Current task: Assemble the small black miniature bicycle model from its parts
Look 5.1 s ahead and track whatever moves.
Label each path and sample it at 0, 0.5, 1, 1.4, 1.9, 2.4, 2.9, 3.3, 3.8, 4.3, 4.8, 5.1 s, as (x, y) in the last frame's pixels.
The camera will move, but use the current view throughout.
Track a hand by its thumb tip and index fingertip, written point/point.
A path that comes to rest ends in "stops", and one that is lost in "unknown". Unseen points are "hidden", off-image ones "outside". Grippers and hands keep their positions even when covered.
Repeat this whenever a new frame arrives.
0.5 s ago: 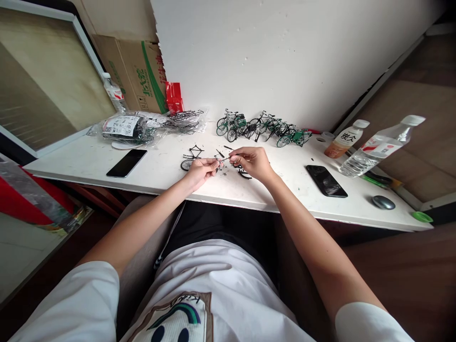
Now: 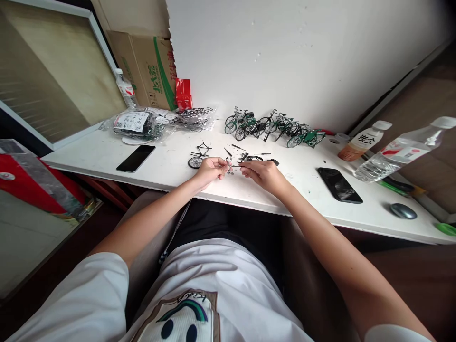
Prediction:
small thin screwdriver: (240, 166) (239, 168) (239, 169) (238, 173) (238, 172) (237, 173) (238, 169) (237, 172) (238, 170) (236, 174) stops
left hand: (234, 168)/(226, 167) (233, 169)/(228, 168) (235, 170)/(228, 168) (234, 172)/(226, 171) (234, 170)/(226, 170) (230, 170)/(226, 171) (227, 165)/(226, 167) (228, 165)/(225, 169) (223, 162)/(226, 169) (226, 166)/(227, 172) (226, 165)/(227, 170) (227, 169)/(227, 171)
right hand: (242, 171)/(237, 168) (243, 170)/(237, 169) (244, 173)/(237, 169) (242, 176)/(236, 176) (240, 170)/(240, 180) (239, 173)/(239, 182) (240, 168)/(240, 175) (240, 176)/(239, 178) (241, 166)/(240, 179) (239, 176)/(238, 183) (243, 168)/(237, 180) (240, 179)/(237, 179)

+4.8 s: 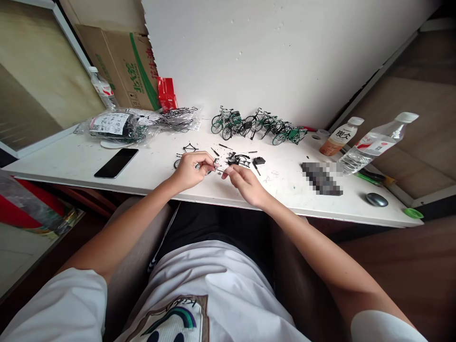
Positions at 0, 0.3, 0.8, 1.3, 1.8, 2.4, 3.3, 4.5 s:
right hand: (227, 167)/(223, 179) (225, 178)/(224, 179) (225, 168)/(223, 181) (228, 178)/(226, 179) (227, 170)/(228, 179) (228, 179)/(228, 177) (226, 175)/(224, 181) (229, 175)/(226, 178)

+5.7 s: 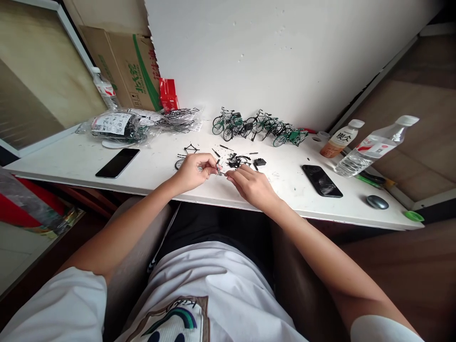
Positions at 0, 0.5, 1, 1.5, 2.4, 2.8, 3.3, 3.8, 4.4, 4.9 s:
right hand: (229, 179)/(227, 179) (232, 175)/(228, 189) (229, 175)/(226, 180) (228, 178)/(226, 187) (229, 177)/(230, 179) (227, 180)/(226, 187) (228, 174)/(223, 185) (230, 180)/(231, 181) (231, 175)/(232, 191) (232, 175)/(227, 179)

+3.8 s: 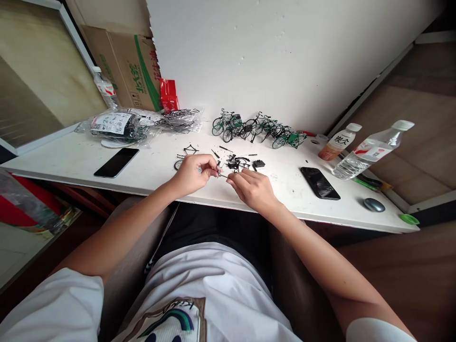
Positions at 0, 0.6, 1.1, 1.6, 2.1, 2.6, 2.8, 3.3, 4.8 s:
small thin screwdriver: (226, 177) (225, 179) (226, 174) (226, 175) (226, 177) (230, 177) (238, 167) (250, 165) hidden
left hand: (216, 170)/(215, 175) (214, 168)/(216, 180) (218, 167)/(218, 173) (219, 169)/(217, 174) (220, 168)/(215, 180) (221, 169)/(220, 176) (226, 164)/(224, 162) (227, 165)/(225, 165) (228, 177)/(223, 173)
right hand: (228, 181)/(230, 182) (229, 176)/(230, 192) (230, 176)/(225, 180) (229, 180)/(227, 181) (229, 177)/(227, 190) (233, 174)/(232, 188) (242, 162)/(237, 176) (246, 165)/(244, 165) (228, 180)/(225, 175)

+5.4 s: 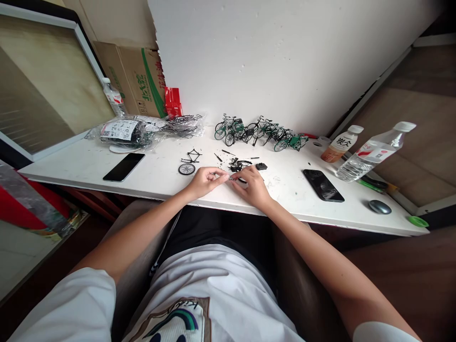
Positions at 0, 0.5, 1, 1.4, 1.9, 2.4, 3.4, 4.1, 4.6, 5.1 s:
miniature metal crank and pedal assembly: (229, 178) (234, 174) (234, 175) (235, 174) (238, 175) (238, 175) (237, 176) (237, 181) stops
black miniature bicycle frame: (192, 156) (193, 156) (194, 154) (205, 146) (225, 157) (230, 163) (231, 169) (230, 177) stops
left hand: (229, 176)/(228, 177) (189, 158)/(187, 155) (191, 161)/(188, 161) (204, 156)/(200, 156) (223, 168)/(217, 167) (223, 170)/(221, 166) (229, 176)/(227, 172) (233, 180)/(226, 178) stops
right hand: (231, 181)/(231, 180) (235, 178)/(232, 172) (234, 180)/(232, 172) (236, 179)/(232, 173) (240, 175)/(234, 172) (236, 174)/(237, 174) (238, 174)/(237, 176) (234, 183)/(238, 183) stops

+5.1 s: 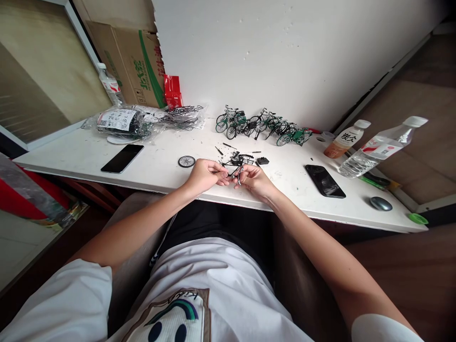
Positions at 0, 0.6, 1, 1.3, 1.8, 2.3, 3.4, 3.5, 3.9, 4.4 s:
miniature metal crank and pedal assembly: (239, 178) (239, 176) (238, 173) (239, 175) (238, 179) (238, 181) (241, 170) (238, 174) (231, 184) (232, 185)
black miniature bicycle frame: (232, 171) (239, 158) (239, 158) (240, 157) (240, 162) (240, 162) (229, 169) (224, 176) (219, 187) (221, 193)
left hand: (238, 173)/(228, 173) (231, 159)/(226, 164) (231, 162)/(227, 170) (225, 164)/(226, 171) (223, 166)/(227, 174) (224, 168)/(227, 175) (221, 159)/(224, 158) (223, 163)/(227, 161) (224, 194)/(227, 189) (227, 195)/(229, 201)
right hand: (236, 179)/(241, 179) (241, 172)/(240, 171) (240, 176)/(231, 165) (238, 181)/(233, 170) (235, 183)/(230, 177) (235, 183)/(230, 178) (244, 166)/(239, 170) (241, 171)/(235, 176) (236, 183)/(229, 188) (236, 181)/(228, 187)

